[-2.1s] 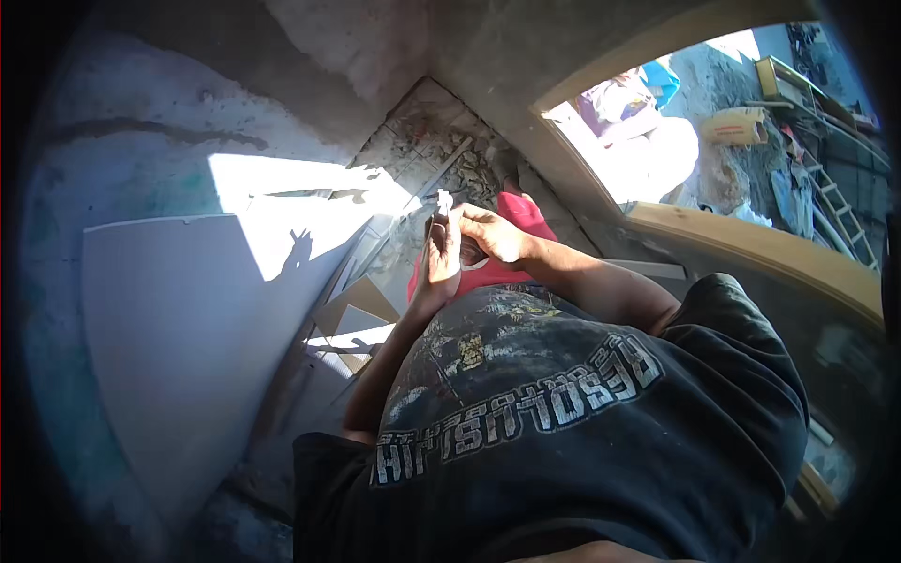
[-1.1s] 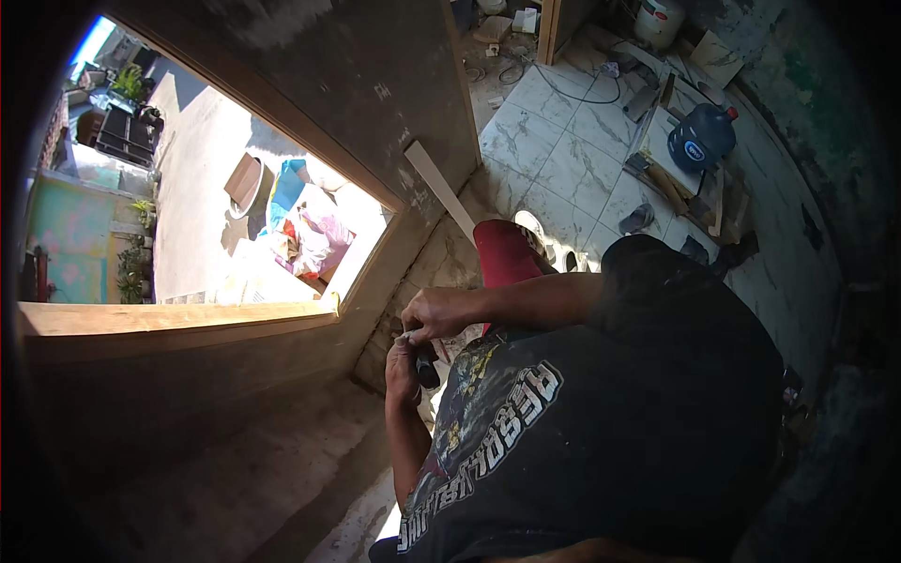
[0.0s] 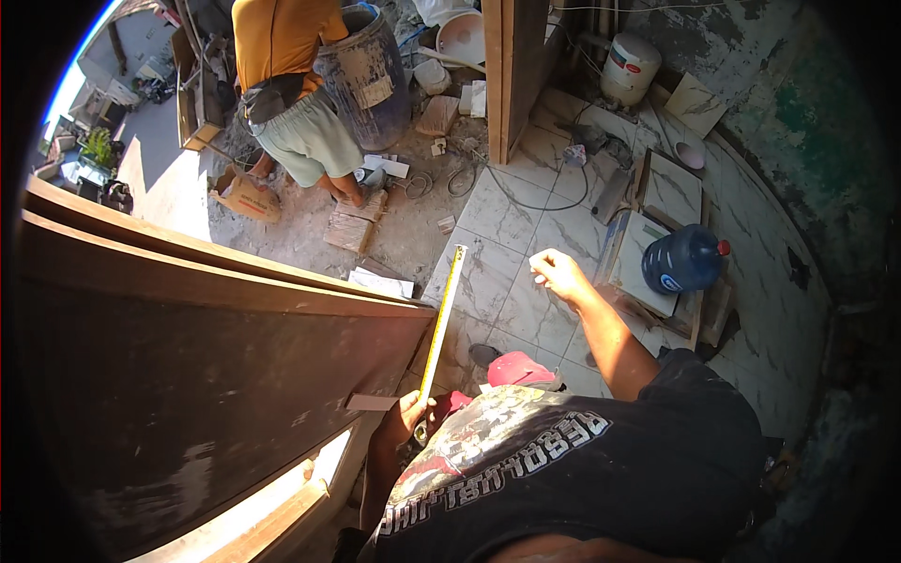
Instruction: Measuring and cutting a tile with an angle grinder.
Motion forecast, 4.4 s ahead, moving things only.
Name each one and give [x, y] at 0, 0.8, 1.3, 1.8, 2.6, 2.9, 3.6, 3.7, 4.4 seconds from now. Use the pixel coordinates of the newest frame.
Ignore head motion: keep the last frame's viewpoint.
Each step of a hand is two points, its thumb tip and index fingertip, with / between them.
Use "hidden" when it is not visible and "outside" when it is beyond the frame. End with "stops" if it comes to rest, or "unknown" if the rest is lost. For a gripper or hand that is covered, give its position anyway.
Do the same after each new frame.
yellow tape measure: [422, 426] [417, 324] [516, 289] [503, 290] [407, 227] [418, 197] [408, 200] [413, 206] [402, 188]
left hand: [425, 402]/[433, 407] [433, 297]/[436, 301] [541, 255]/[542, 258] [513, 251]/[512, 256] [414, 197]/[419, 202] [414, 179]/[420, 184] [412, 195]/[417, 197] [415, 202]/[420, 204] [407, 183]/[408, 186]
right hand: [530, 262]/[532, 267] [592, 310]/[592, 313] [644, 328]/[643, 332] [633, 280]/[630, 284] [571, 220]/[575, 225] [531, 154]/[538, 158] [477, 155]/[482, 160] [475, 155]/[481, 160] [485, 115]/[499, 117]

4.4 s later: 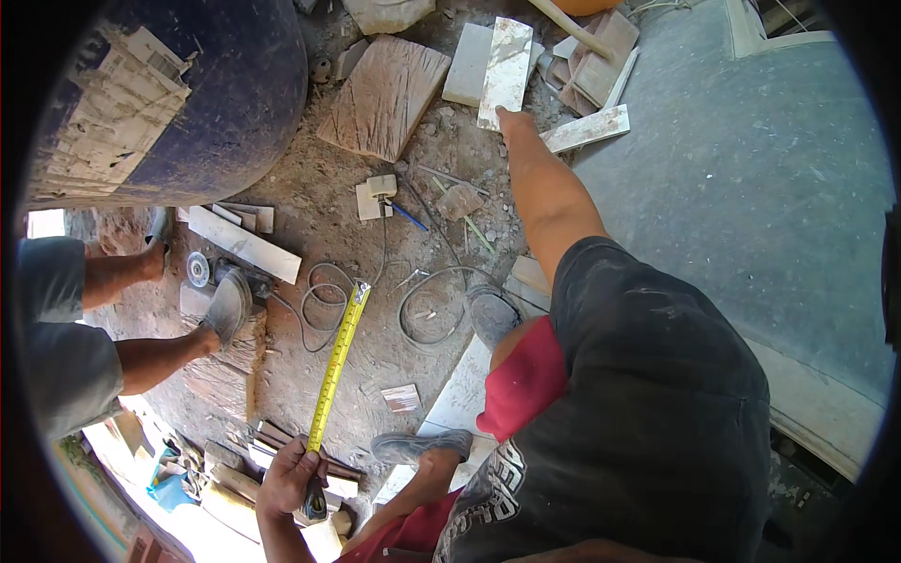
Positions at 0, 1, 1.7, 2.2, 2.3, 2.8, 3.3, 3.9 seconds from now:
yellow tape measure: [313, 500] [280, 481] [287, 485] [278, 498] [280, 499] [282, 493] [313, 461] [291, 470]
narrow brown-veined marble tile strip: [505, 73] [363, 254] [291, 359] [302, 363] [300, 362] [304, 358] [343, 235] [479, 65]
left hand: [313, 456]/[320, 464] [293, 437]/[293, 449] [303, 446]/[307, 453] [290, 466]/[300, 469] [293, 468]/[304, 470] [298, 468]/[310, 468] [329, 420]/[333, 424] [300, 427]/[309, 435]
right hand: [490, 114]/[517, 121] [402, 172]/[412, 184] [319, 266]/[338, 283] [328, 292]/[361, 290] [328, 295]/[362, 289] [329, 289]/[362, 285] [406, 198]/[406, 204] [497, 95]/[492, 98]

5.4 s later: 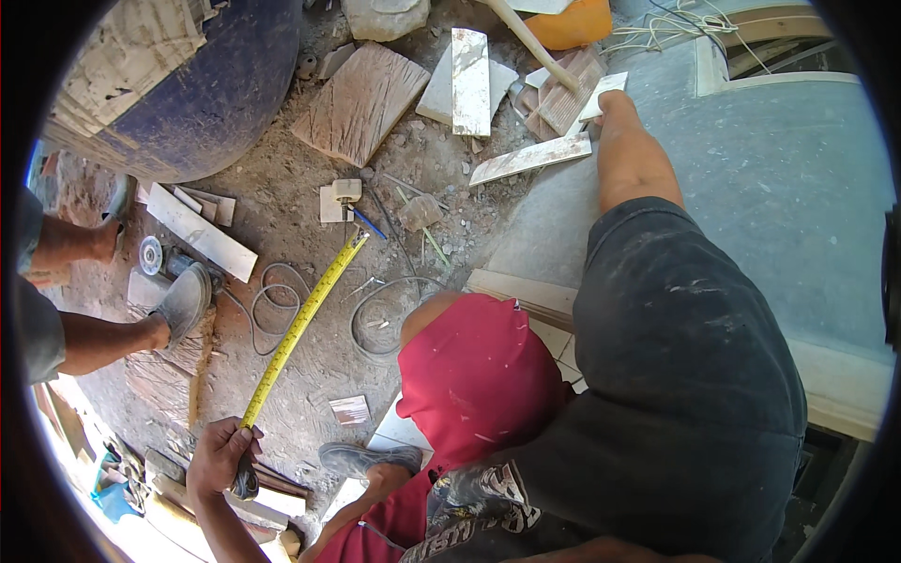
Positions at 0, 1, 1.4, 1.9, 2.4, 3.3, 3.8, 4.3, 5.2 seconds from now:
yellow tape measure: [244, 477] [277, 444] [355, 339] [417, 324] [437, 319] [425, 314] stops
wider white grey-veined tile piece: [598, 101] [452, 52] [546, 18] [566, 114] [514, 154] [492, 150] [490, 158] [491, 168] [493, 172]
left hand: [246, 434]/[256, 444] [246, 371]/[271, 380] [333, 223]/[357, 243] [406, 220]/[427, 237] [423, 233]/[445, 238] [421, 227]/[444, 238] stops
right hand: [590, 100]/[594, 102] [459, 144]/[448, 113] [477, 172]/[461, 137] [503, 166]/[481, 133] [508, 176]/[488, 135] [514, 168]/[489, 139] stops

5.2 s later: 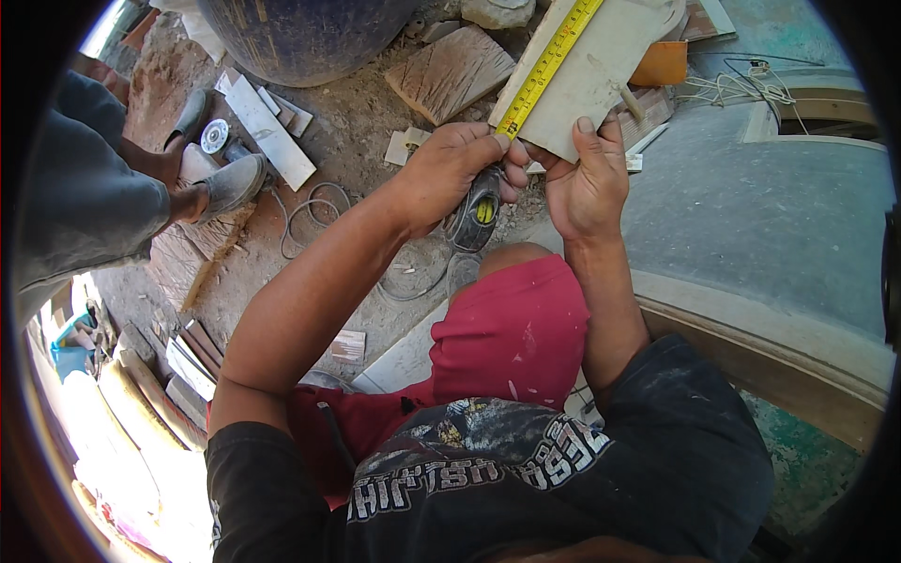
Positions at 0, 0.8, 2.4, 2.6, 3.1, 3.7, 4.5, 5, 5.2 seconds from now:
yellow tape measure: [477, 214] hidden [457, 216] [412, 188] [302, 116] [251, 129] [260, 218] [258, 218] [248, 226]
wider white grey-veined tile piece: [588, 62] [590, 61] [576, 30] [559, 19] [441, 53] [430, 84] [417, 123] [403, 125] [398, 126]
right hand: [594, 119]/[578, 95] [595, 118]/[580, 98] [578, 121]/[563, 102] [571, 114]/[555, 99] [553, 127]/[526, 116] [568, 123]/[551, 100] [529, 103]/[538, 96] [516, 99]/[524, 93] [513, 99]/[520, 93]

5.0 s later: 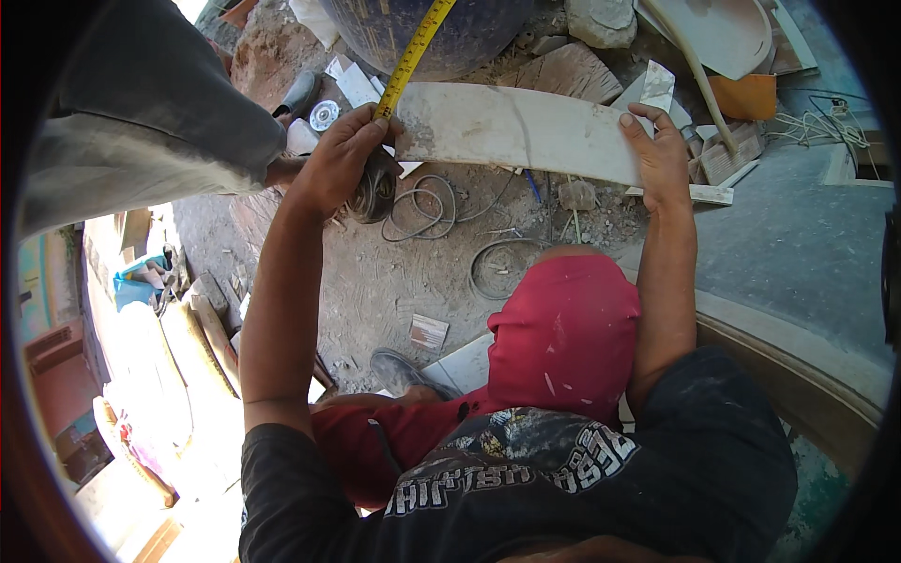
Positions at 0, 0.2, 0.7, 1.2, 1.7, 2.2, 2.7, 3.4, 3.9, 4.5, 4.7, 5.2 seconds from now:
yellow tape measure: [372, 190] [361, 196] [352, 233] [361, 253] [349, 276] [321, 265] [325, 233] [363, 299] [380, 322] [406, 335] [411, 338] [402, 355]
wider white grey-veined tile piece: [518, 128] [514, 128] [498, 145] [499, 162] [509, 158] [539, 153] [545, 229] [519, 342] [495, 331] [526, 319] [524, 342] [517, 340]
left hand: [383, 118]/[398, 129] [371, 123]/[389, 131] [354, 166]/[371, 178] [372, 192]/[387, 204] [394, 233]/[390, 254] [365, 225]/[361, 248] [377, 208]/[366, 226] [407, 280]/[396, 292] [422, 304]/[410, 316] [443, 328]/[432, 336] [446, 336]/[436, 342] [437, 348]/[429, 356]
right hand: [620, 118]/[627, 113] [617, 117]/[623, 112] [617, 127]/[606, 109] [610, 130]/[597, 116] [626, 129]/[613, 113] [648, 139]/[637, 123] [655, 206]/[654, 186] [579, 329]/[577, 317] [554, 315]/[550, 304] [587, 321]/[593, 311] [584, 332]/[589, 320] [582, 332]/[585, 328]

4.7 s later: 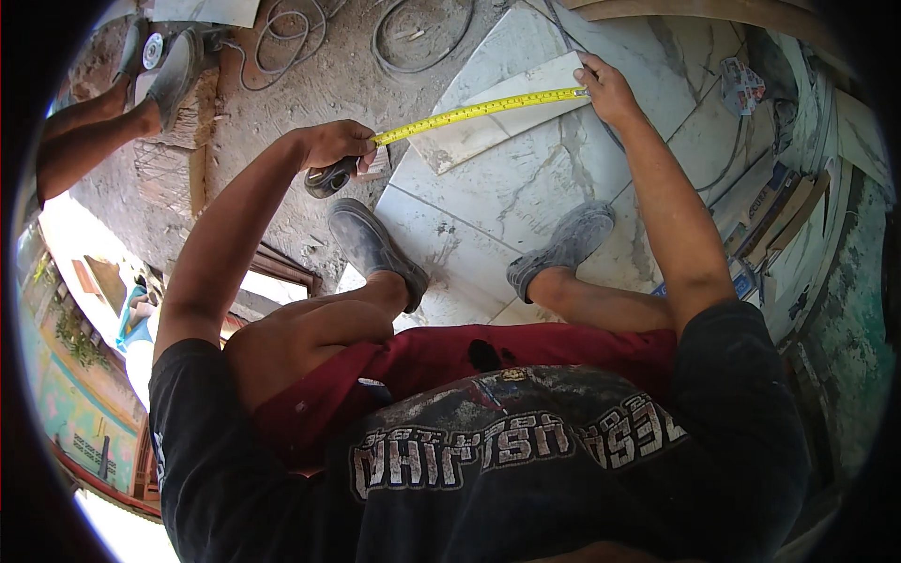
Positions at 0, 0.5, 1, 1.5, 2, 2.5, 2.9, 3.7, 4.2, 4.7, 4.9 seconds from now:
yellow tape measure: [331, 177] [337, 204] [352, 186] [358, 178] [358, 176] [357, 170] stops
left hand: [375, 150]/[367, 164] [375, 170]/[370, 187] [387, 157]/[382, 170] [392, 147]/[389, 161] [394, 143]/[392, 153] stops

